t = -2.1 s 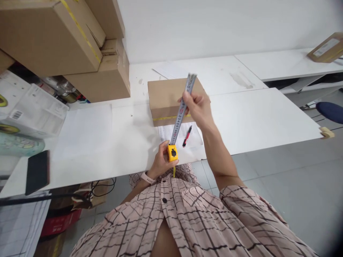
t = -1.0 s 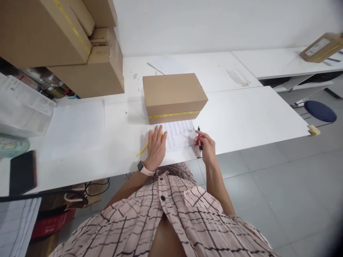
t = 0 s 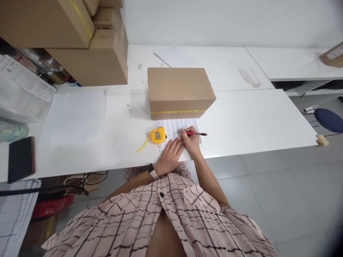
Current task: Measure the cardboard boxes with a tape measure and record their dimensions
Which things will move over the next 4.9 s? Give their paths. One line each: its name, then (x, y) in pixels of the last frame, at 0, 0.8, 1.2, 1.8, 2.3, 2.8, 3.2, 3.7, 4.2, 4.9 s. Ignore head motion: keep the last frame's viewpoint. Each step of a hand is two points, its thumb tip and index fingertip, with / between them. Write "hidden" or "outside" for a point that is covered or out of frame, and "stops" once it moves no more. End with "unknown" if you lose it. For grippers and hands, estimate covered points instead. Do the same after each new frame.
yellow tape measure: (158, 136) (158, 136) (158, 136) (158, 136) (158, 136) (158, 136) (158, 136) (158, 136) (160, 136) (148, 100)
red and black pen: (194, 133) (192, 134) (193, 133) (193, 133) (194, 133) (194, 133) (193, 133) (198, 135) (183, 133) (183, 133)
left hand: (183, 160)/(184, 144) (183, 160)/(184, 145) (184, 160)/(184, 145) (183, 160)/(184, 144) (183, 161)/(184, 144) (183, 161)/(184, 144) (183, 161)/(183, 144) (185, 163)/(185, 146) (163, 143)/(160, 129) (146, 97)/(144, 86)
right hand: (183, 129)/(185, 134) (182, 131)/(186, 136) (183, 131)/(186, 136) (184, 131)/(187, 136) (184, 131)/(187, 136) (184, 131)/(187, 136) (184, 131)/(187, 136) (194, 129)/(193, 128) (191, 133)/(187, 127) (209, 85)/(210, 97)

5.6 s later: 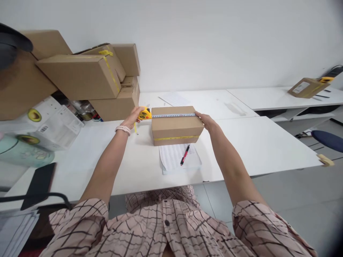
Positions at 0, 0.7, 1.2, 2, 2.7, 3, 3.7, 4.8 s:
yellow tape measure: (145, 114) (143, 117) (186, 164) (170, 152) (152, 118) (182, 150) (189, 167) (176, 173)
cardboard box with yellow tape stripe: (176, 125) (176, 125) (176, 125) (176, 125) (180, 117) (177, 115) (175, 115) (176, 127)
left hand: (144, 108)/(145, 110) (142, 113)/(141, 113) (191, 159)/(188, 155) (175, 155)/(169, 144) (156, 112)/(152, 112) (188, 149)/(183, 143) (196, 170)/(189, 160) (181, 182)/(176, 165)
right hand: (195, 112)/(196, 116) (195, 112)/(200, 115) (175, 101)/(176, 107) (200, 91)/(192, 99) (194, 98)/(195, 106) (190, 94)/(187, 101) (182, 98)/(188, 104) (188, 115)/(192, 117)

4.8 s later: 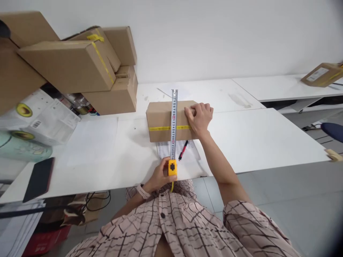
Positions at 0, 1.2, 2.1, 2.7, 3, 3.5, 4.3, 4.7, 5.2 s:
yellow tape measure: (173, 168) (174, 168) (159, 156) (161, 158) stops
red and black pen: (183, 150) (187, 151) (206, 158) (192, 156) (194, 152) stops
left hand: (177, 178)/(173, 161) (176, 177)/(168, 152) (175, 170)/(175, 155) (185, 177)/(183, 161) stops
right hand: (186, 107)/(190, 110) (183, 147)/(184, 155) (200, 156)/(203, 156) (179, 150)/(182, 152) (182, 151)/(186, 155) stops

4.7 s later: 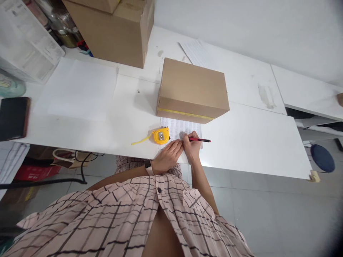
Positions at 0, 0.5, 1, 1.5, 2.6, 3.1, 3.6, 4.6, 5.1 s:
yellow tape measure: (161, 136) (161, 136) (161, 136) (161, 136) (161, 136) (162, 132) (166, 138) (141, 64) (147, 66)
red and black pen: (198, 140) (198, 140) (199, 140) (199, 139) (204, 143) (191, 140) (202, 151) stops
left hand: (180, 160)/(183, 145) (180, 158)/(183, 145) (180, 161)/(183, 145) (180, 159)/(183, 145) (182, 160)/(183, 145) (173, 150)/(175, 140) (170, 146)/(169, 128) (141, 46)/(143, 57) (147, 52)/(146, 59)
right hand: (185, 135)/(189, 140) (186, 135)/(188, 140) (186, 134)/(190, 140) (187, 135)/(190, 140) (194, 133)/(195, 137) (201, 140)/(198, 129) (188, 132)/(177, 131) (226, 83)/(225, 90) (219, 84)/(220, 91)

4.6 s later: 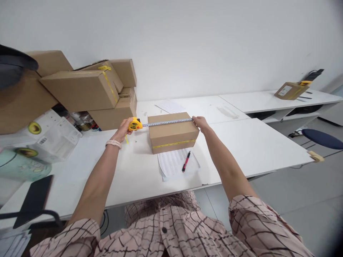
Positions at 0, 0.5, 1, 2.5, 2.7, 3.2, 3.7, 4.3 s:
yellow tape measure: (136, 125) (140, 125) (140, 125) (187, 162) (184, 156) (152, 155) (146, 132) (178, 159)
cardboard box with yellow tape stripe: (173, 132) (173, 132) (173, 132) (173, 132) (173, 132) (173, 132) (173, 128) (171, 121)
left hand: (135, 118)/(136, 122) (138, 119)/(138, 122) (137, 120)/(138, 123) (190, 155)/(187, 152) (187, 148)/(186, 147) (159, 157)/(151, 146) (149, 130)/(146, 126) (183, 162)/(179, 153)
right hand: (192, 117)/(193, 121) (188, 119)/(191, 122) (188, 119)/(190, 124) (169, 113)/(171, 117) (169, 113)/(172, 117) (195, 110)/(191, 113) (184, 113)/(184, 114) (180, 105)/(180, 113)

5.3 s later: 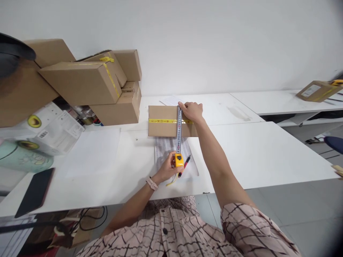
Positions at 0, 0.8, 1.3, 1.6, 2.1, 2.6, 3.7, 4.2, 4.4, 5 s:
yellow tape measure: (179, 162) (168, 184) (170, 187) (171, 185) (166, 175) (165, 164) stops
red and black pen: (185, 165) (185, 165) (185, 165) (185, 165) (184, 166) (188, 169) (181, 179) (180, 177) stops
cardboard box with yellow tape stripe: (171, 121) (172, 132) stops
left hand: (184, 167)/(179, 156) (172, 196)/(170, 174) (174, 201)/(172, 175) (174, 198)/(169, 169) (170, 182)/(165, 165) (166, 172)/(167, 158) (176, 198)/(177, 186) stops
right hand: (179, 101)/(183, 113) (179, 136)/(180, 130) (185, 125)/(181, 122) (174, 155)/(175, 147) (185, 165)/(187, 156) (194, 170)/(187, 165) (174, 174)/(176, 178) (176, 175)/(180, 181) stops

